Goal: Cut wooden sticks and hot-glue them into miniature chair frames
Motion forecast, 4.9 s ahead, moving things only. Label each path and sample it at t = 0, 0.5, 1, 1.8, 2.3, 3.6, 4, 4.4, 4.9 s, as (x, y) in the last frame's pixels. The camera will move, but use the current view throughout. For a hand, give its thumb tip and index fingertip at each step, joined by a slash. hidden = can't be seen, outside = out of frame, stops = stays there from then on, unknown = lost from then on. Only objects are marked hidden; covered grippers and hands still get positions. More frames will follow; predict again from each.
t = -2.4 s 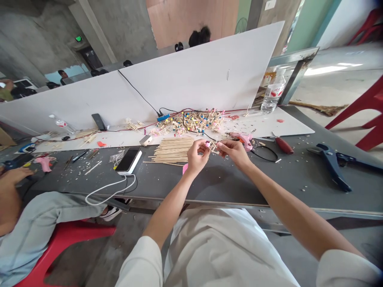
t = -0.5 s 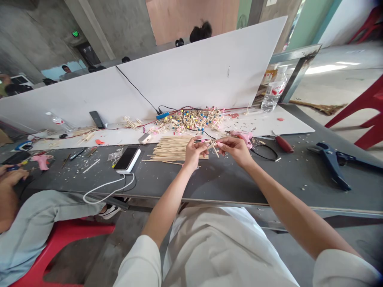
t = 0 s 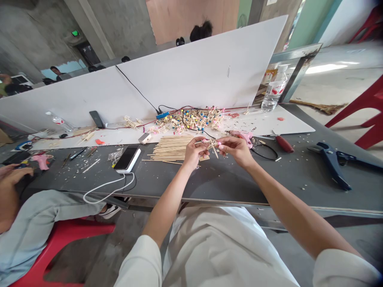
small wooden stick frame with pink joints: (213, 147) (213, 148) (214, 148) (214, 150) (214, 148) (218, 162) (213, 168) stops
small plastic bag of pink clay: (184, 167) (184, 167) (184, 167) (184, 167) (184, 167) (193, 166) (206, 144) (209, 151) (208, 150)
left hand: (211, 145)/(204, 140) (212, 147)/(207, 139) (212, 147)/(208, 139) (218, 150)/(212, 140) (213, 148)/(210, 140) (192, 169)/(193, 158) (210, 148)/(208, 136) (212, 152)/(212, 142) (213, 151)/(209, 145)
right hand: (218, 147)/(217, 144) (218, 150)/(217, 146) (217, 152)/(216, 146) (216, 151)/(217, 150) (216, 149)/(220, 149) (214, 155)/(216, 159) (219, 143)/(219, 147) (218, 147)/(216, 148) (217, 148)/(220, 147)

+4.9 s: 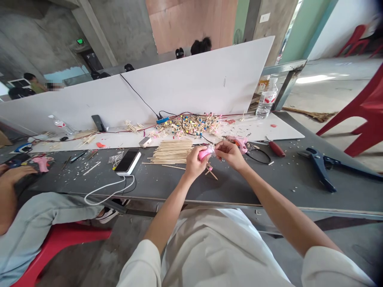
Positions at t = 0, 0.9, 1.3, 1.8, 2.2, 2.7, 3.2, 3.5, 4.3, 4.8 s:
right hand: (214, 152)/(216, 151) (213, 153)/(212, 152) (211, 155)/(209, 152) (213, 152)/(212, 155) (212, 156)/(210, 154) (212, 152)/(215, 158) (211, 152)/(214, 157) (212, 154)/(210, 155) (222, 141)/(222, 146) (218, 147)/(216, 147)

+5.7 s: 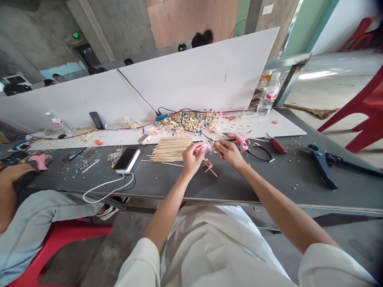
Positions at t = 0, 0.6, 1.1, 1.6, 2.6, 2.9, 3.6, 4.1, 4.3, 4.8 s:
small plastic bag of pink clay: (202, 149) (202, 148) (203, 149) (207, 155) (208, 159) (208, 159) (240, 127) (235, 126) stops
left hand: (205, 148)/(205, 145) (206, 148)/(205, 145) (206, 148)/(204, 146) (207, 148)/(206, 147) (207, 150)/(205, 157) (209, 151)/(206, 157) (205, 149)/(205, 142) (186, 119)/(195, 111) (188, 121)/(198, 112) (190, 128)/(198, 116)
right hand: (215, 143)/(213, 148) (213, 146)/(210, 147) (209, 150)/(213, 154) (214, 147)/(216, 151) (211, 151)/(212, 154) (212, 149)/(215, 155) (249, 108)/(252, 109) (192, 129)/(188, 113) (195, 134)/(192, 116) (196, 136)/(195, 116)

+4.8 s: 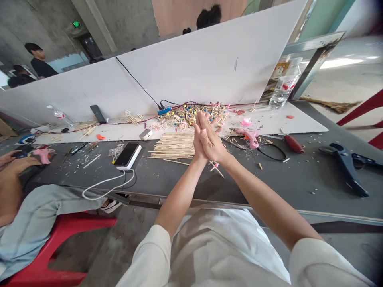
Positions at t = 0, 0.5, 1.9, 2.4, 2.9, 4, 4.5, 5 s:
left hand: (195, 122)/(204, 109) (213, 123)/(219, 113) (200, 123)/(209, 114) (199, 125)/(212, 114) (212, 126)/(227, 120) unknown
right hand: (201, 132)/(201, 109) (198, 137)/(202, 111) (200, 133)/(202, 111) (199, 132)/(198, 112) (201, 132)/(205, 108) (197, 141)/(198, 118) (195, 144)/(194, 123) (226, 120)/(209, 113)

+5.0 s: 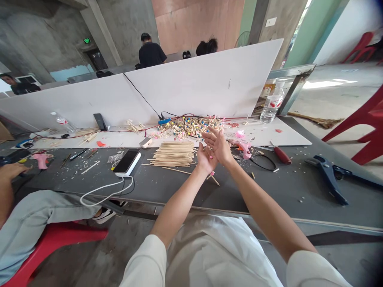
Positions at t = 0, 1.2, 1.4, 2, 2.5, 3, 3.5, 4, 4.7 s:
small wooden stick frame with pink joints: (212, 176) (212, 176) (212, 176) (211, 175) (212, 175) (214, 177) (215, 178) (210, 157) (206, 152)
small lump of pink clay: (211, 157) (220, 144) (221, 156) (221, 158) (221, 159) (221, 159) hidden hidden (216, 154)
left hand: (201, 142)/(215, 138) (200, 136)/(203, 138) (208, 155)/(202, 164) (209, 166)/(209, 170) (210, 167)/(205, 174) (210, 172)/(210, 175) (212, 176)/(211, 178) (210, 160)/(206, 166) (204, 154)/(202, 160)
right hand: (221, 133)/(206, 125) (220, 143)/(220, 150) (219, 151)/(220, 155) (213, 155)/(216, 160) (217, 149)/(217, 155) (216, 150)/(218, 155) (216, 150)/(220, 155) (221, 146)/(222, 151) (215, 153)/(215, 152)

